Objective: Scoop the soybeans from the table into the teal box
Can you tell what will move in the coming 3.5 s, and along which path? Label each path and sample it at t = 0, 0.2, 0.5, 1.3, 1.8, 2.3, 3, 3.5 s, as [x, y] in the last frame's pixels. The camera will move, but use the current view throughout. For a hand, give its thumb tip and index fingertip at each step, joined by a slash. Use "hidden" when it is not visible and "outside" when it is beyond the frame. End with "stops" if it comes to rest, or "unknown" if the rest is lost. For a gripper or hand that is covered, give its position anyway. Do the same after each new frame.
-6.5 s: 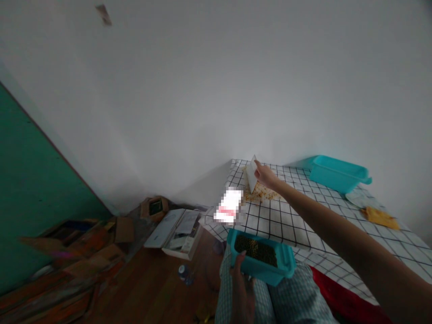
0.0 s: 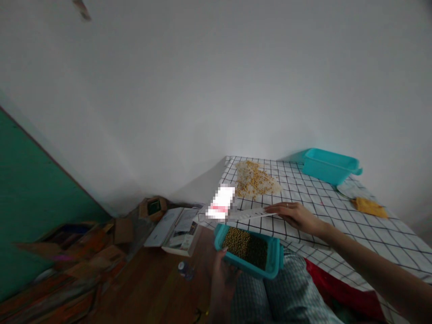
white slotted plastic scraper: [254, 214] [254, 215] [260, 227] [265, 189] [259, 191] [254, 189] [257, 197] [258, 198]
right hand: [277, 213]/[264, 214] [277, 214]/[265, 216] [287, 224]/[273, 225] [283, 194]/[274, 190] [275, 193]/[264, 190] [270, 189]/[261, 187] [273, 197]/[261, 196] [275, 198]/[262, 197]

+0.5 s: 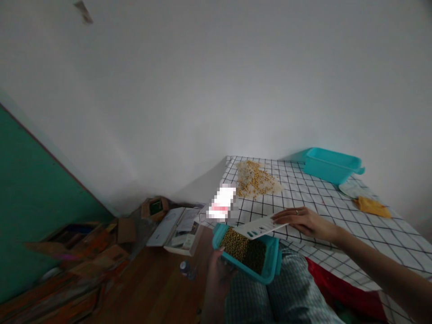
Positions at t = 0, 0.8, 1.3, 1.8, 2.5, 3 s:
white slotted plastic scraper: [260, 227] [265, 189] [259, 191] [254, 189] [257, 196] [258, 197]
right hand: [287, 223]/[273, 225] [283, 193]/[275, 190] [275, 192]/[265, 189] [270, 189]/[262, 187] [273, 196]/[262, 196] [275, 197]/[263, 197]

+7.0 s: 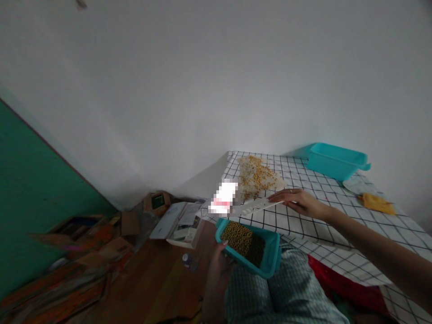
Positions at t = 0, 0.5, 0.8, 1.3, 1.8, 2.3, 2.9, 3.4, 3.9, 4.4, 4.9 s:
white slotted plastic scraper: [260, 206] [259, 213] [268, 207] [266, 198] [272, 190] [260, 203] [265, 185] [262, 195] [256, 197] [259, 186] [253, 184]
right hand: [280, 203]/[268, 204] [285, 210]/[271, 212] [292, 203]/[280, 203] [280, 191]/[275, 190] [281, 182]/[279, 184] [270, 192]/[270, 197] [275, 178]/[275, 182] [272, 189]/[270, 187] [257, 196]/[256, 203] [262, 186]/[264, 194] [256, 185]/[259, 193]

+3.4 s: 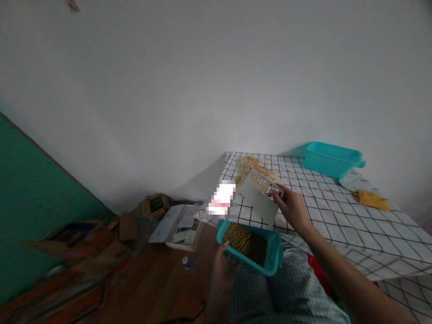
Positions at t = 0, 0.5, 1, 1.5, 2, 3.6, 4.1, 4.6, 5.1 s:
white slotted plastic scraper: [261, 195] [254, 198] [257, 187] [251, 185] [246, 176] [254, 172] [238, 171] [248, 168] [264, 163]
right hand: [270, 189]/[268, 187] [255, 196]/[255, 203] [260, 186]/[262, 194] [254, 186]/[257, 194] [250, 177]/[251, 184] [257, 171]/[257, 179] [239, 171]/[238, 171] [251, 166]/[249, 169] [265, 160]/[265, 168]

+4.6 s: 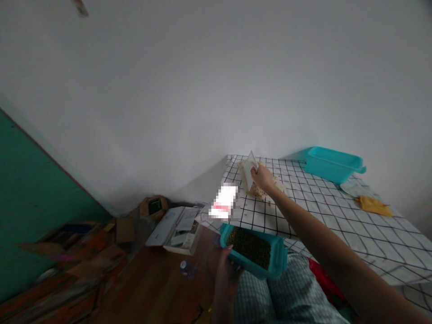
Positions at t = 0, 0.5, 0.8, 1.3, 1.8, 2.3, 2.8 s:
white slotted plastic scraper: [250, 171] [267, 167] [267, 182] [277, 205] [269, 204] [265, 213] [267, 231]
right hand: [253, 169]/[251, 172] [268, 163]/[267, 172] [269, 177]/[270, 186] [283, 203]/[289, 218] [277, 208]/[265, 201] [274, 216]/[261, 210] [289, 236]/[266, 228]

